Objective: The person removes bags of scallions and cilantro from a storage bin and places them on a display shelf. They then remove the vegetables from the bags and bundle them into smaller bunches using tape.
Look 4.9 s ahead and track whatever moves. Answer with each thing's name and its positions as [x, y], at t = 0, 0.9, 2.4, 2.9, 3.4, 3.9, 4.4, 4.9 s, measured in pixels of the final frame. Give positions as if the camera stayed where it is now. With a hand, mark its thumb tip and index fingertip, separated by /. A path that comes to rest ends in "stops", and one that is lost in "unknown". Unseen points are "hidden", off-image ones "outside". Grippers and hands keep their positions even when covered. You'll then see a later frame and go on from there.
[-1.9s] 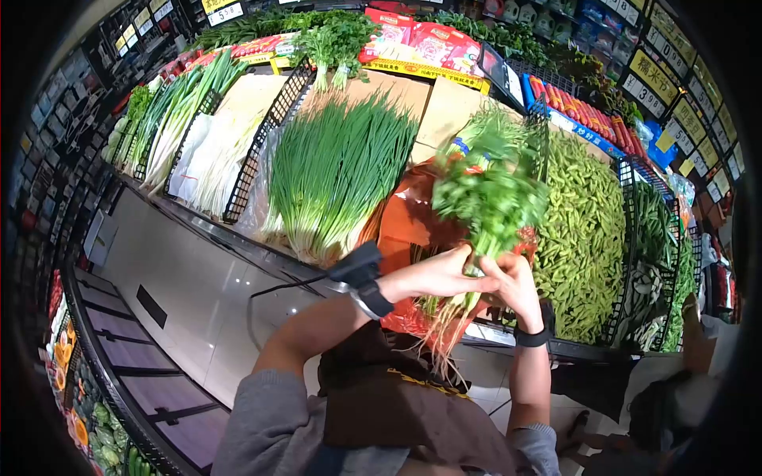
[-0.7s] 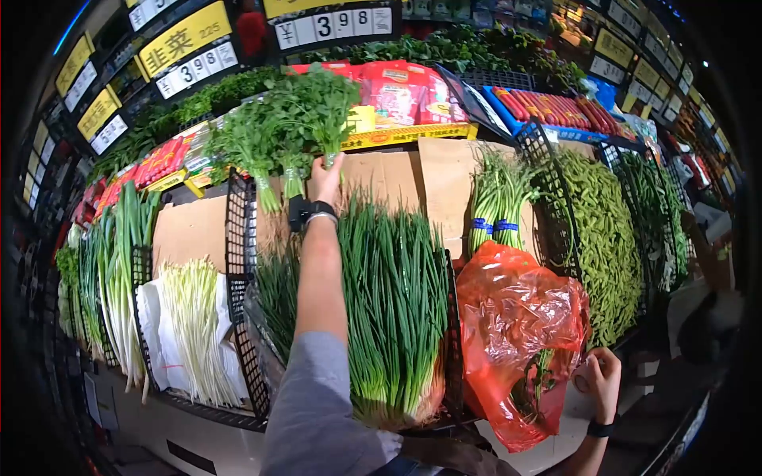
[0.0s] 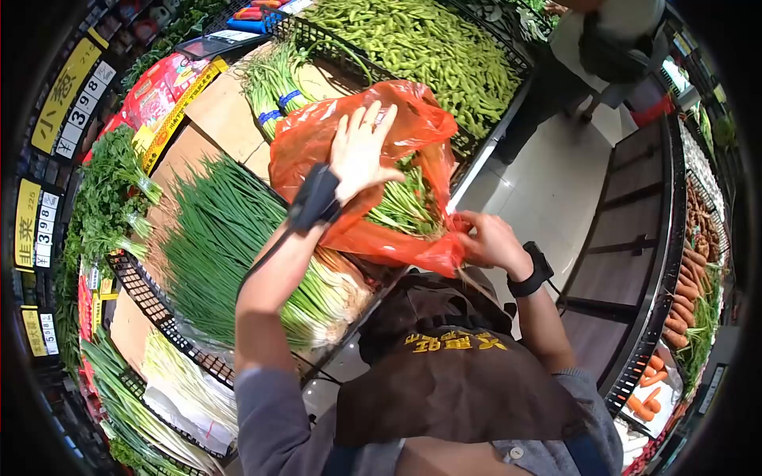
red plastic bag: [369, 173] [394, 172] [529, 286] [515, 298] [526, 294] [532, 313] [518, 329] [500, 314]
clear tape roll: hidden hidden [553, 322] [547, 337] [551, 330] [551, 350] [538, 366] hidden
brown cabinet door: hidden hidden [448, 216] [448, 216] [448, 216] [452, 213] [468, 215] [504, 201]
left hand: [394, 154]/[386, 115] [359, 172]/[377, 155] [523, 283]/[531, 261] [405, 286]/[398, 279] [418, 269]/[417, 256] [424, 259]/[418, 251] [461, 271]/[460, 269] [460, 267]/[457, 265]
right hand: [458, 234]/[462, 210] [530, 209]/[521, 205] [549, 306]/[546, 305] [542, 324]/[539, 325] [547, 318]/[544, 318] [550, 338]/[547, 338] [536, 357]/[534, 357] [511, 330]/[507, 329]

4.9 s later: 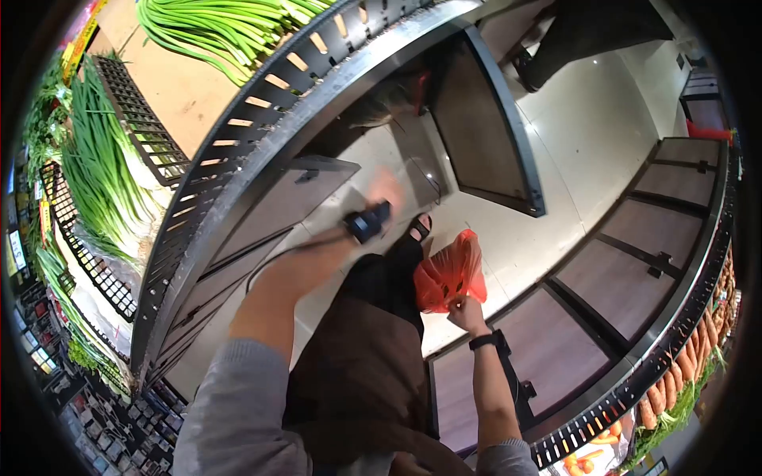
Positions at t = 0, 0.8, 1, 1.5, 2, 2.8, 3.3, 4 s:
red plastic bag: [450, 276] [327, 171] hidden hidden hidden hidden hidden hidden
clear tape roll: hidden hidden hidden hidden [528, 186] [335, 210] [100, 264] [111, 195]
brown cabinet door: [486, 125] [486, 125] [486, 125] [486, 125] [448, 139] hidden hidden hidden
brown cabinet door: [283, 205] [283, 257] [297, 256] [277, 237] [275, 217] hidden hidden hidden
scallion bunch: hidden hidden hidden hidden hidden [94, 191] [79, 216] [56, 238]
left hand: [391, 191]/[388, 186] [374, 274]/[372, 264] [392, 303]/[385, 296] [322, 240]/[318, 228] [294, 199]/[287, 188] [126, 239]/[130, 245] [96, 270]/[104, 253] [78, 280]/[78, 259]
right hand: [452, 306]/[449, 303] [330, 145]/[331, 140] [341, 116]/[343, 107] [590, 74]/[581, 62] [512, 166]/[499, 153] [321, 203]/[310, 195] [86, 266]/[95, 239] [99, 190]/[106, 169]

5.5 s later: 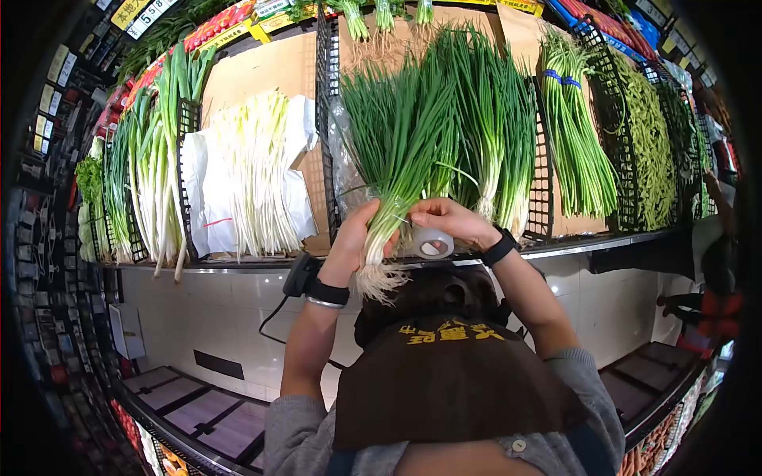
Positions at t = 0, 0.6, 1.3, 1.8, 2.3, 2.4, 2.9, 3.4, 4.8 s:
clear tape roll: [432, 243] [425, 240] [433, 248] [435, 218] [429, 244] [434, 241] [411, 170] [399, 212] hidden
scallion bunch: [399, 178] [396, 185] [404, 190] [389, 157] [392, 183] [391, 183] [377, 141] [355, 129] [362, 149]
scallion bunch: hidden hidden hidden hidden hidden hidden hidden [429, 123] [418, 162]
left hand: [376, 200]/[397, 212] [393, 218]/[396, 217] [390, 219]/[417, 232] [402, 201]/[412, 210] [417, 221]/[402, 205] [409, 212]/[410, 210] [366, 212]/[352, 179] [317, 166]/[342, 122] [435, 189]/[439, 198]
right hand: [413, 216]/[410, 227] [404, 218]/[408, 229] [414, 217]/[414, 233] [410, 192]/[408, 205] [404, 216]/[416, 229] [410, 219]/[415, 233] [395, 151]/[410, 131] [386, 179]/[379, 188] [434, 257]/[442, 244]

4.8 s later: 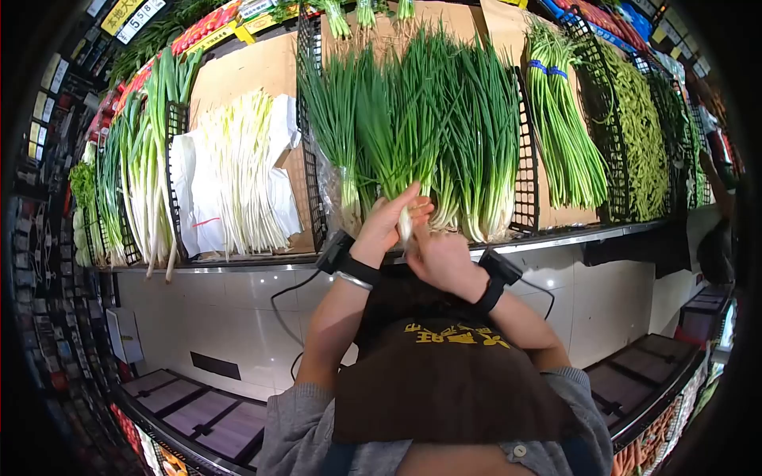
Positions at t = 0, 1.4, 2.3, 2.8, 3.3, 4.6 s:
clear tape roll: hidden [517, 250] hidden hidden hidden [458, 241]
scallion bunch: [395, 155] [435, 156] [434, 154] [424, 151] [371, 127] [395, 170]
left hand: [413, 182]/[419, 191] [459, 205]/[438, 204] [450, 205]/[436, 200] [439, 186]/[431, 185] [399, 183]/[383, 184] [379, 178]/[408, 198]
right hand: [414, 250]/[422, 237] [501, 224]/[503, 219] [463, 222]/[463, 213] [476, 215]/[482, 217] [488, 217]/[500, 217] [436, 206]/[431, 220]

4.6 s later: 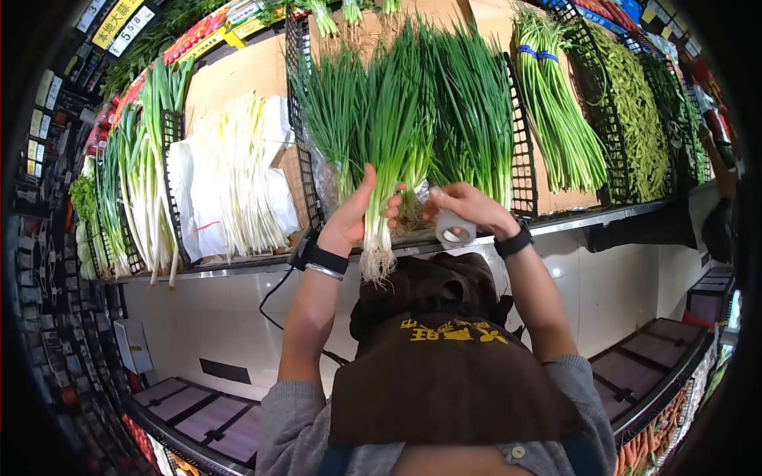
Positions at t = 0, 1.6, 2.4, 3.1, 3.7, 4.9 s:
clear tape roll: [455, 228] [489, 132] [409, 230] [401, 217] [409, 214] [457, 193]
scallion bunch: [387, 161] [384, 133] [395, 165] [363, 176] [384, 164] [301, 95]
left hand: [372, 169]/[402, 188] [400, 160]/[401, 159] [363, 177]/[399, 195] [369, 220]/[378, 221] [394, 217]/[393, 222] [321, 114]/[322, 121]
right hand: [430, 194]/[427, 209] [452, 101]/[457, 111] [393, 194]/[379, 203] [383, 203]/[381, 203] [393, 195]/[392, 204] [435, 168]/[441, 169]

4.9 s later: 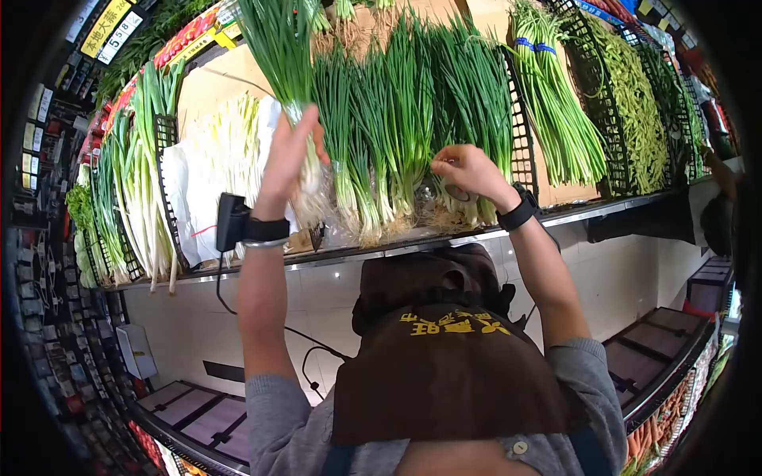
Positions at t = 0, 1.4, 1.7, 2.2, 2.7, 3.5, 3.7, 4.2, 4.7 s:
clear tape roll: [457, 190] hidden [426, 201] [438, 209] [413, 210] [411, 226] [399, 221] [420, 238] [406, 227]
scallion bunch: [294, 95] hidden [311, 141] stops
scallion bunch: hidden [343, 109] [386, 142] [389, 139] [384, 142] [378, 166] [365, 162] [393, 183] [366, 183]
left hand: [316, 115]/[317, 122] [351, 126]/[367, 126] [401, 184]/[398, 185] [391, 194]/[372, 176] [385, 210]/[356, 170] [357, 202]/[391, 207] [348, 208]/[369, 214] [377, 228]/[406, 241] [379, 225]/[382, 228]
right hand: [435, 166]/[440, 166] [415, 206]/[425, 200] [426, 177]/[409, 163] [421, 195]/[424, 195] [385, 182]/[398, 193] [386, 201]/[383, 211] [372, 204]/[374, 211] [399, 199]/[387, 212] [383, 211]/[388, 212]

